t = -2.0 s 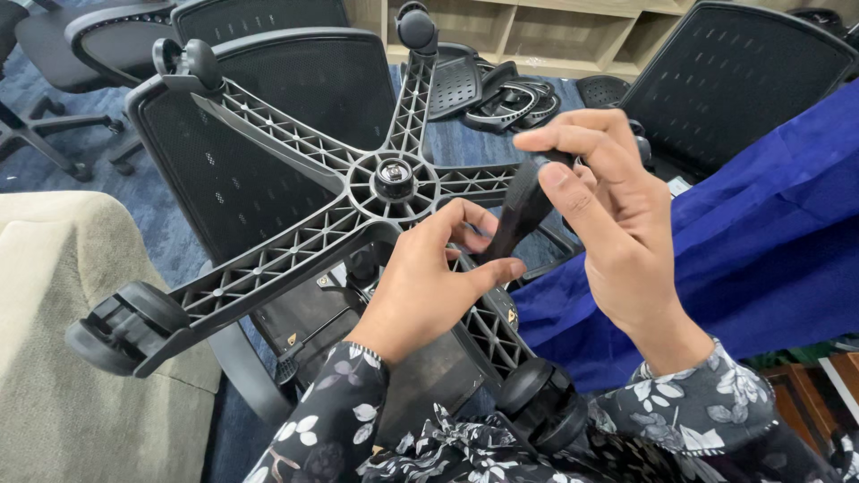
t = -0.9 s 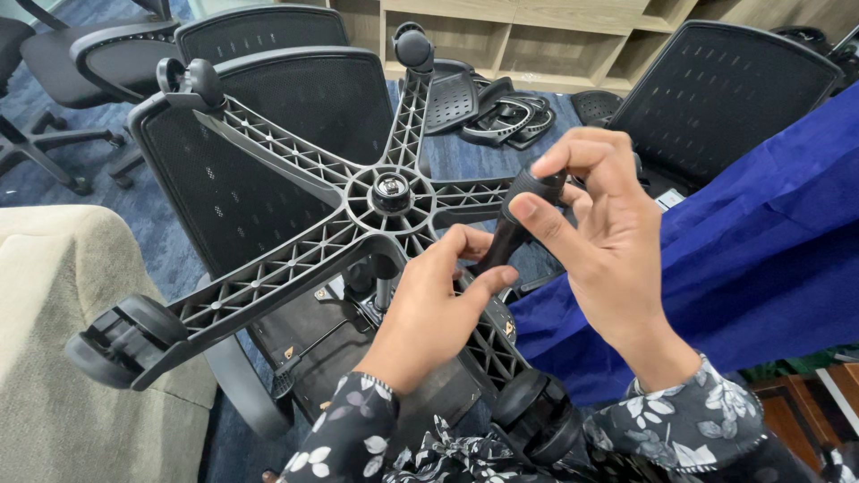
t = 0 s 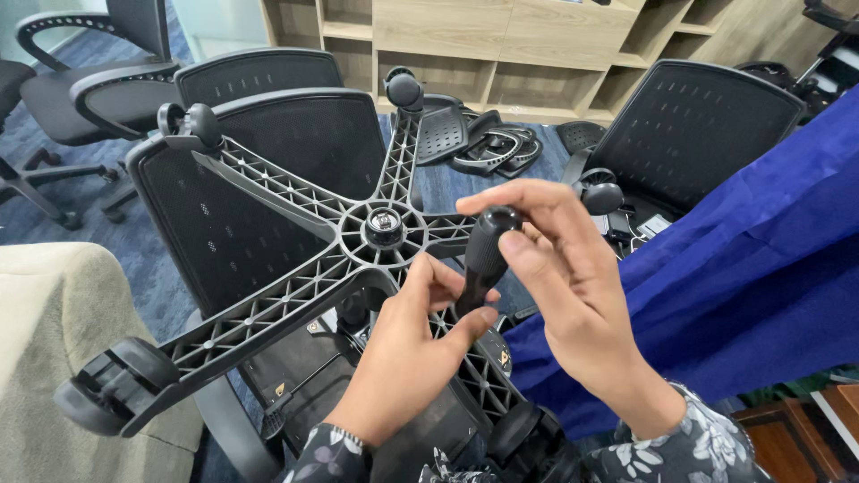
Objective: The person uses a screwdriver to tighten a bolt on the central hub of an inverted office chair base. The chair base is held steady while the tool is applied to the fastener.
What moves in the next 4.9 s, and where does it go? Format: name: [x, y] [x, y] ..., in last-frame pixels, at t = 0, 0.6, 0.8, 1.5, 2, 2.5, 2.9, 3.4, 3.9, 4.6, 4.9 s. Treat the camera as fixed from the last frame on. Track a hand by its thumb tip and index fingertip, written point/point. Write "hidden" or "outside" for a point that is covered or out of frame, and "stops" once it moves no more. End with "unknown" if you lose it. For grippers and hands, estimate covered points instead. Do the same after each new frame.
black-handled screwdriver: [481, 271] [489, 272] [498, 269] [487, 270] [488, 284] [498, 277] [485, 274] [476, 278] [509, 280] [488, 271] [486, 271]
left hand: [495, 311]/[465, 292] [495, 317]/[474, 286] [492, 312]/[489, 261] [471, 310]/[484, 253] [508, 332]/[457, 316] [495, 318]/[489, 277] [501, 319]/[495, 253] [501, 322]/[476, 267] [500, 321]/[479, 297] [498, 305]/[496, 244] [506, 309]/[474, 288]
right hand: [517, 240]/[494, 207] [516, 243]/[518, 204] [530, 240]/[506, 201] [506, 238]/[499, 204] [500, 285]/[510, 234] [507, 257]/[510, 220] [514, 269]/[498, 219] [502, 260]/[485, 226] [514, 245]/[517, 232] [519, 253]/[520, 197] [480, 277]/[498, 217]

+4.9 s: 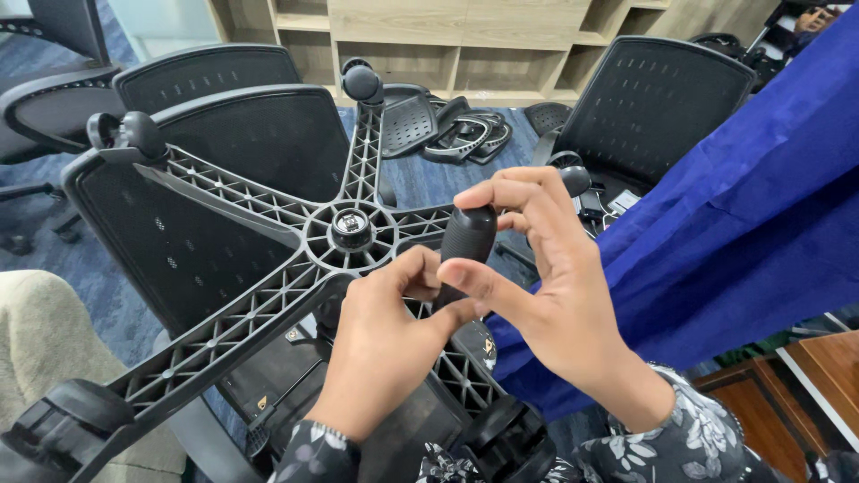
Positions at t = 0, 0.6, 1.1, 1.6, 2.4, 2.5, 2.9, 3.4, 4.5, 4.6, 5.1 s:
black-handled screwdriver: [460, 263] [456, 261] [459, 262] [470, 264] [450, 244] [468, 241] [476, 233] [446, 236] [460, 257] [460, 255] [463, 269]
left hand: [484, 300]/[451, 281] [469, 299]/[449, 264] [491, 287]/[471, 220] [491, 303]/[446, 244] [415, 153]/[424, 134] [437, 167]/[420, 135] [460, 208]/[451, 150] [474, 237]/[446, 177] [485, 282]/[448, 219] [482, 288]/[444, 217] [472, 318]/[453, 301]
right hand: [454, 271]/[467, 207] [467, 255]/[449, 190] [488, 241]/[468, 195] [461, 249]/[458, 210] [507, 212]/[424, 171] [521, 175]/[427, 164] [522, 124]/[446, 135] [471, 139]/[448, 161] [463, 243]/[483, 194] [472, 241]/[479, 193] [492, 244]/[474, 200]

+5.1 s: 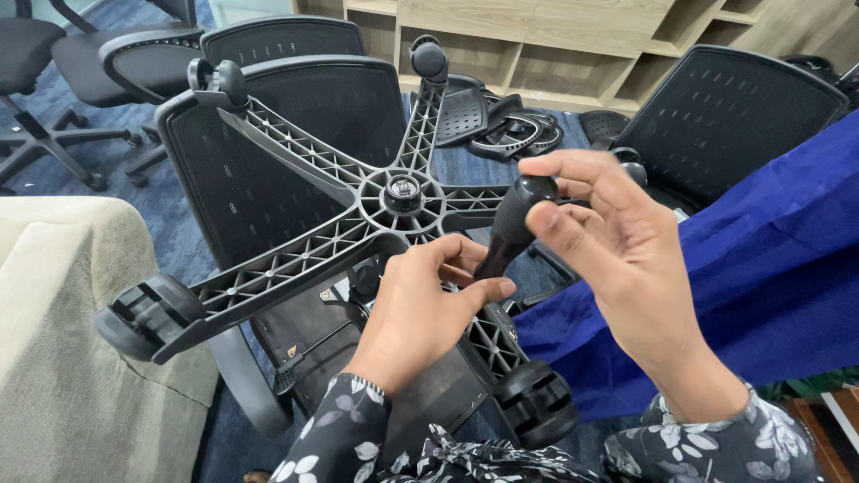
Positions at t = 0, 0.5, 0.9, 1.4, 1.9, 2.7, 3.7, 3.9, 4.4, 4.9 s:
black-handled screwdriver: [507, 237] [511, 233] [510, 243] [504, 240] [511, 241] [515, 235] [511, 241] [487, 230] [476, 241] [496, 223]
left hand: [508, 288]/[491, 272] [494, 276]/[497, 233] [527, 297]/[491, 252] [480, 284]/[495, 237] [524, 293]/[480, 273] [496, 280]/[506, 231] [504, 277]/[485, 247] [500, 279]/[483, 228] [496, 289]/[477, 237] [493, 278]/[472, 253]
right hand: [543, 212]/[531, 168] [551, 207]/[527, 168] [514, 221]/[510, 168] [539, 219]/[516, 173] [533, 232]/[539, 167] [518, 234]/[537, 179] [516, 207]/[533, 171] [524, 218]/[516, 181] [500, 226]/[496, 192] [523, 200]/[517, 159]

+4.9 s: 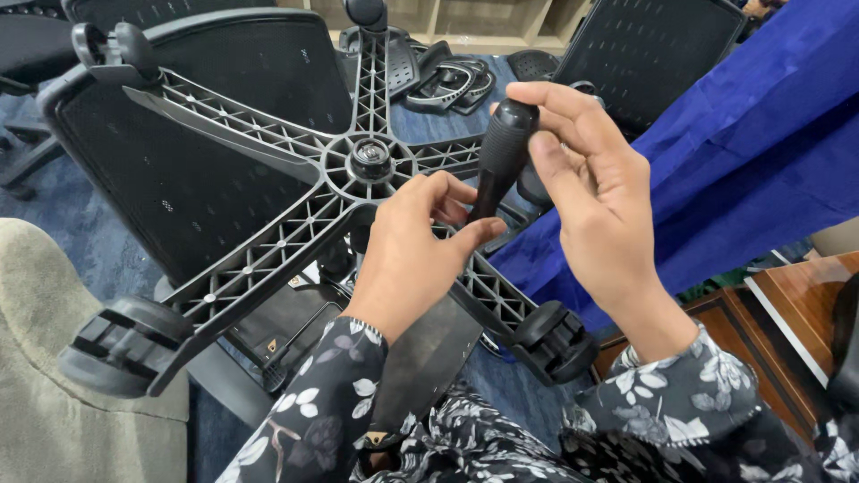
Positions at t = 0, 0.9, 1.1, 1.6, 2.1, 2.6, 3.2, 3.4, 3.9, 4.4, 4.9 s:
black-handled screwdriver: [498, 173] [499, 171] [502, 170] [516, 168] [511, 170] [511, 172] [489, 174] [502, 179] [511, 174] [508, 177] [517, 180]
left hand: [495, 231]/[468, 209] [485, 213]/[490, 169] [487, 217]/[493, 180] [503, 223]/[485, 199] [487, 227]/[489, 203] [496, 225]/[498, 189] [501, 239]/[473, 207] [518, 244]/[477, 227] [491, 222]/[508, 180] [514, 236]/[478, 215] [514, 232]/[493, 205]
right hand: [537, 143]/[522, 101] [534, 135]/[529, 86] [529, 132]/[519, 89] [565, 143]/[549, 100] [555, 151]/[559, 105] [549, 150]/[540, 99] [530, 157]/[556, 132] [531, 177]/[545, 126] [558, 160]/[550, 112] [544, 148]/[558, 115] [525, 139]/[550, 121]

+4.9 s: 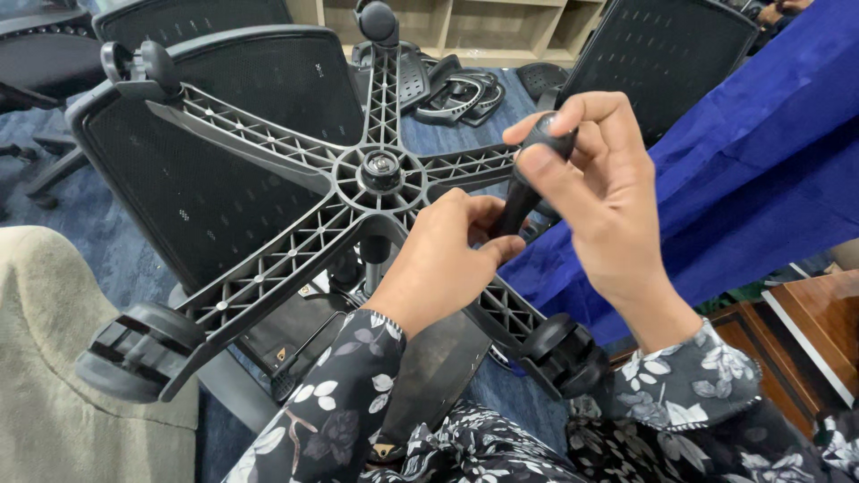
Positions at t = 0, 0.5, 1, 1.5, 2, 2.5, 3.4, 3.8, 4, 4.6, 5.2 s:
black-handled screwdriver: [525, 189] [535, 183] [503, 186] [508, 185] [504, 185] [492, 179] [516, 180] [529, 188] [531, 186] [528, 195] [507, 176]
left hand: [521, 241]/[501, 214] [518, 243]/[501, 222] [514, 233]/[497, 220] [524, 249]/[516, 206] [494, 232]/[518, 191] [509, 231]/[495, 186] [532, 231]/[534, 210] [518, 239]/[515, 201] [535, 237]/[507, 215] [523, 254]/[522, 232] [513, 216]/[530, 168]
right hand: [532, 149]/[557, 132] [533, 163]/[555, 117] [523, 162]/[511, 122] [517, 140]/[515, 112] [530, 136]/[511, 120] [493, 129]/[498, 98] [528, 118]/[516, 117] [542, 139]/[529, 115] [504, 145]/[549, 114] [508, 137]/[552, 121] [525, 149]/[515, 114]

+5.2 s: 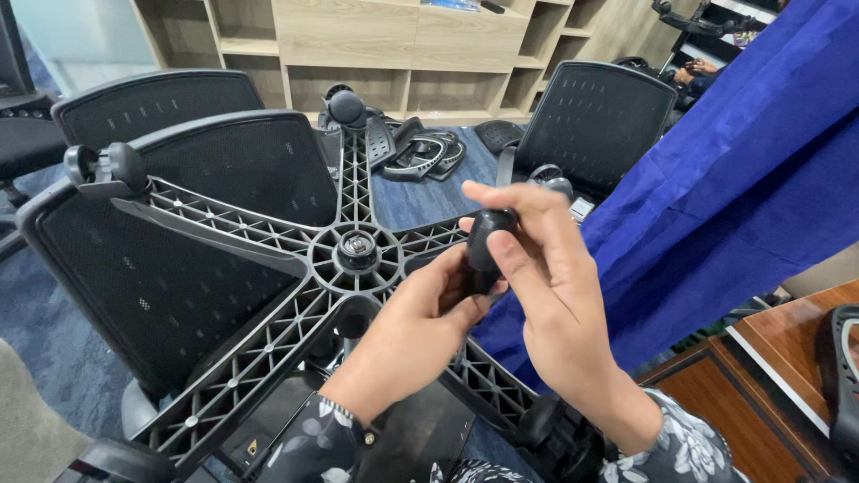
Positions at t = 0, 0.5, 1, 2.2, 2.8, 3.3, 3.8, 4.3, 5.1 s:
black-handled screwdriver: [486, 260] [476, 267] [506, 279] [498, 267] [503, 272] [491, 281] [486, 267] [489, 282] [500, 274]
left hand: [494, 296]/[505, 249] [498, 299]/[490, 265] [524, 323]/[489, 291] [488, 312]/[498, 263] [514, 315]/[511, 257] [501, 320]/[468, 298] [494, 314]/[486, 277] [510, 317]/[505, 272] [498, 314]/[512, 269]
right hand: [500, 240]/[488, 209] [499, 239]/[482, 205] [516, 243]/[497, 228] [532, 237]/[498, 200] [506, 244]/[489, 204] [479, 270]/[485, 227] [524, 249]/[496, 185] [491, 256]/[475, 205] [522, 235]/[486, 207]

